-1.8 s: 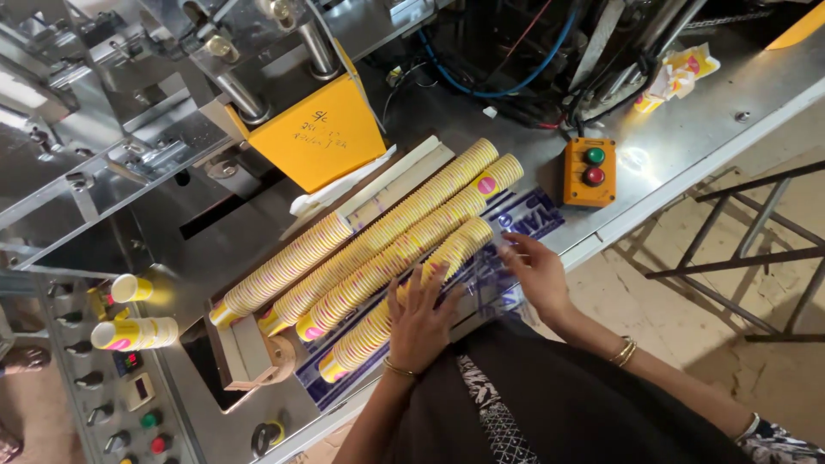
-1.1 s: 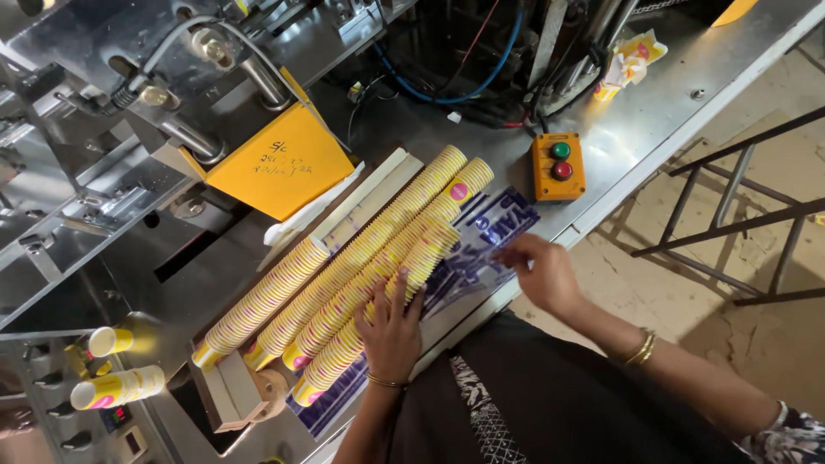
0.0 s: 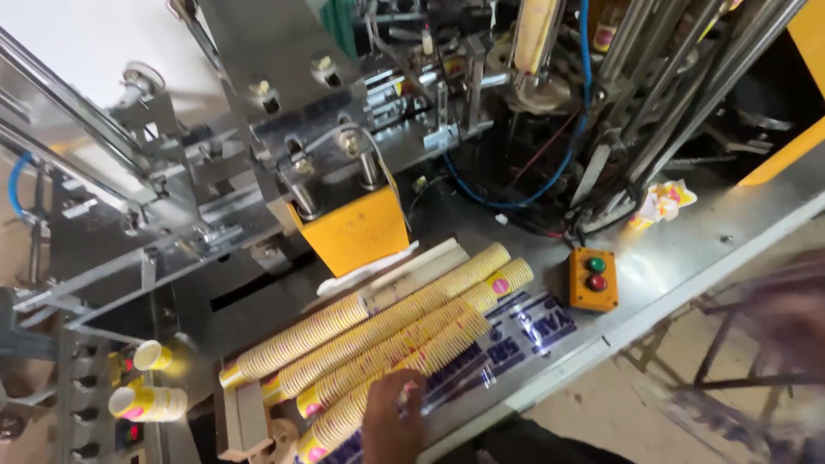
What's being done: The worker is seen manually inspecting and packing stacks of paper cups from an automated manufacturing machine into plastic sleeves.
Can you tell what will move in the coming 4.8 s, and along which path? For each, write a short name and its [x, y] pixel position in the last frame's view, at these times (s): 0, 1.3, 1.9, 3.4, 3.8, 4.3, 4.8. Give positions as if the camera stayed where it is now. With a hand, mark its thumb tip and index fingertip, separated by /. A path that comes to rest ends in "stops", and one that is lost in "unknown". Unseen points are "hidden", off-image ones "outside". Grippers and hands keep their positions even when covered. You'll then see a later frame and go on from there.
clear plastic sleeve with blue print: hidden [447, 455] [454, 397] [451, 391] [403, 384] [449, 434] [520, 378]
bent stack of yellow paper cups: [397, 380] [388, 429] stops
left hand: [422, 386]/[422, 373] [438, 426]/[418, 454] [470, 417]/[452, 434] [429, 402]/[424, 368] [399, 409]/[380, 372] [416, 407]/[411, 403] [465, 449]/[456, 413]

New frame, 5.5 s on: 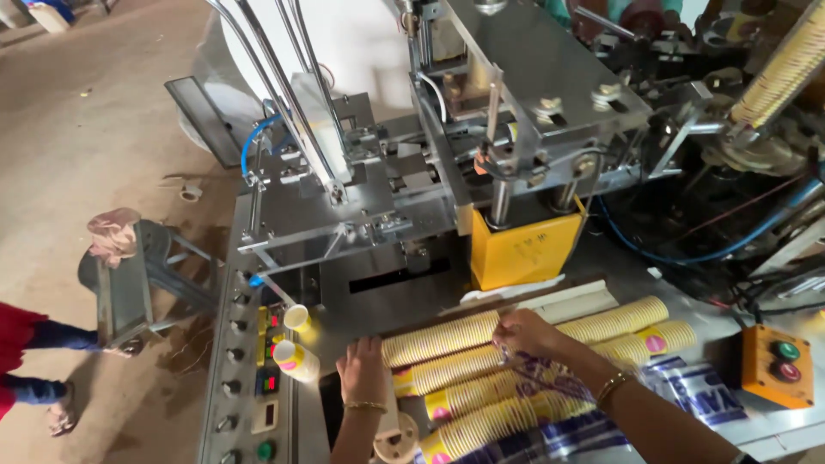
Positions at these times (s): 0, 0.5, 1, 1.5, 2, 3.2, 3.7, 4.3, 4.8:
clear plastic sleeve with blue print: [548, 380] [542, 418] [682, 425] [689, 371] outside outside outside outside outside
stack of yellow paper cups: [441, 339] [464, 398] [600, 461] outside outside outside outside hidden hidden
left hand: [380, 358]/[378, 338] [398, 361]/[405, 335] [556, 360]/[554, 323] [708, 430]/[662, 367] outside outside outside outside outside
right hand: [496, 340]/[497, 342] [582, 426]/[607, 440] [658, 350]/[692, 347] [706, 367]/[713, 364] outside outside outside outside outside

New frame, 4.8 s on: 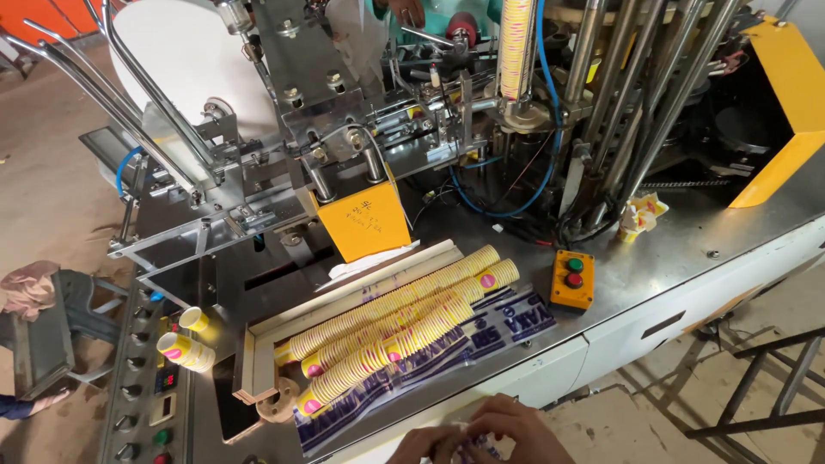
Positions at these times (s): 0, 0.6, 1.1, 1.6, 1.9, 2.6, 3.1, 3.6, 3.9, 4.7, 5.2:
clear plastic sleeve with blue print: [474, 447] [452, 436] outside outside hidden hidden hidden hidden hidden hidden hidden
long stack of yellow paper cups: [387, 303] [387, 303] [387, 303] [387, 303] [387, 303] [384, 303] [364, 296] [354, 291] [359, 288] [347, 295] [293, 310]
stack of yellow paper cups: hidden hidden hidden hidden hidden hidden hidden hidden hidden [455, 268] [405, 349]
left hand: [453, 435]/[448, 426] [450, 445]/[445, 437] outside outside outside [290, 361]/[278, 336] [280, 352]/[267, 324] [371, 310]/[359, 288] [370, 309]/[358, 288] [393, 293]/[386, 275] [301, 393]/[272, 369]
right hand: [471, 450]/[469, 433] outside/[462, 446] outside [408, 411]/[406, 403] [470, 300]/[482, 281] [498, 263]/[505, 266] [441, 275]/[451, 253] [370, 309]/[365, 282] [390, 302]/[385, 277] [499, 255]/[503, 257] [452, 318]/[458, 298]

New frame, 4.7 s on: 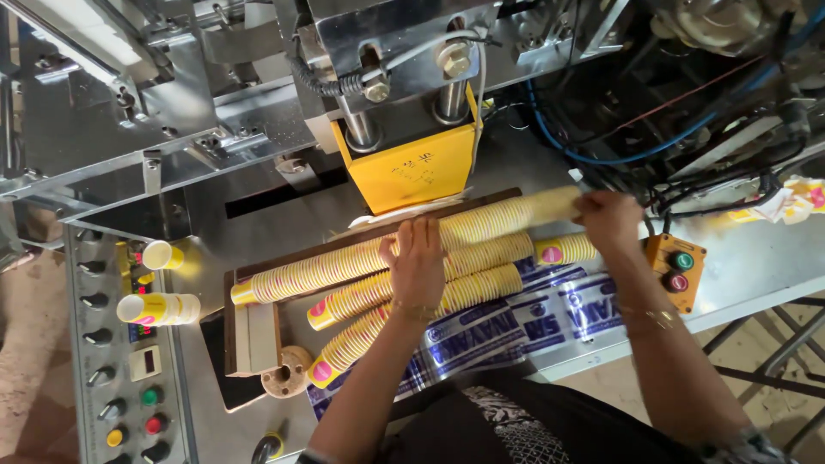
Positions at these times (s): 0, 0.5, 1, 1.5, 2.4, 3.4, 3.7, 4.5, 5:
long stack of yellow paper cups: [380, 255] [313, 293] [313, 293] [336, 278] [319, 279] [328, 276] stops
stack of yellow paper cups: [516, 214] [454, 332] stops
short stack of yellow paper cups: [565, 250] [565, 250] [565, 250] [565, 250] [525, 240] [561, 242] stops
yellow paper cup: hidden hidden hidden hidden hidden hidden hidden [564, 258] [540, 286]
left hand: [437, 249]/[431, 225] [319, 361]/[282, 335] [256, 351]/[243, 338] [351, 295]/[340, 279] [400, 271]/[387, 238] [390, 311]/[390, 298] [392, 286]/[388, 272] [370, 308]/[357, 291] [405, 365]/[400, 329]
right hand: [579, 204]/[579, 204] [517, 302]/[529, 277] [331, 444]/[312, 420] [428, 246]/[430, 238] [530, 246]/[536, 238] [529, 276]/[530, 271] [491, 248]/[494, 240] [571, 271]/[578, 262] [557, 297]/[561, 288]

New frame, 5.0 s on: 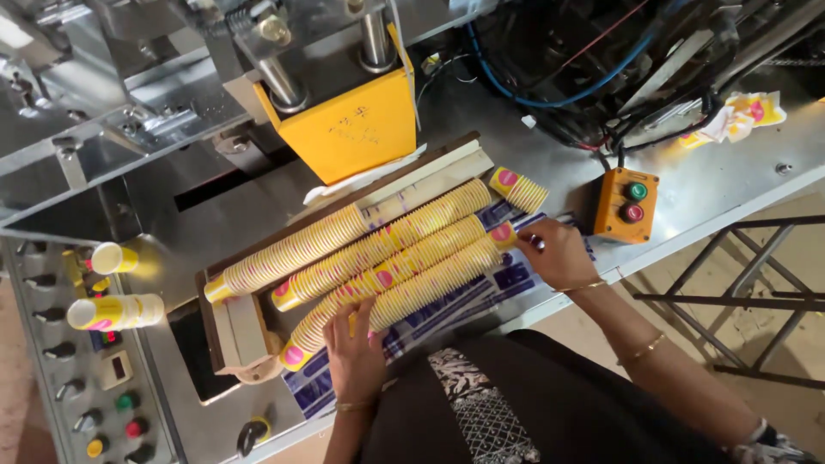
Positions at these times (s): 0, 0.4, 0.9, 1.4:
clear plastic sleeve with blue print: hidden hidden [441, 320] [402, 351]
left hand: [380, 333]/[369, 298] [379, 334]/[371, 299] [383, 377]/[377, 354] [377, 373]/[366, 375]
right hand: [520, 244]/[524, 235] [515, 249]/[510, 245] [504, 283]/[506, 270] [424, 356]/[418, 317]

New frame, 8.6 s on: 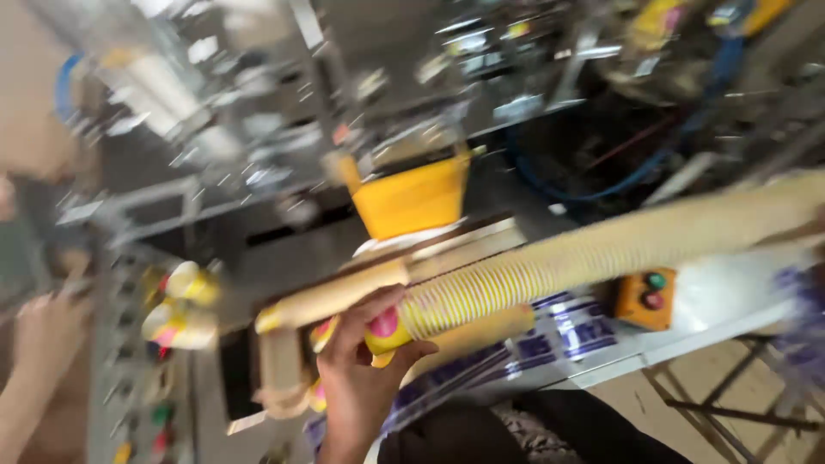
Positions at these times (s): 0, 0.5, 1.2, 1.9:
clear plastic sleeve with blue print: [799, 316] [589, 349] [535, 349] [377, 292]
long stack of yellow paper cups: [586, 255] [493, 326] [402, 322] [354, 315]
left hand: [437, 338]/[396, 293] outside/[274, 463] [293, 373]/[273, 337] [278, 373]/[260, 337]
right hand: [794, 257]/[777, 268] [603, 254]/[591, 265] [508, 268]/[515, 269] [307, 385]/[291, 329]

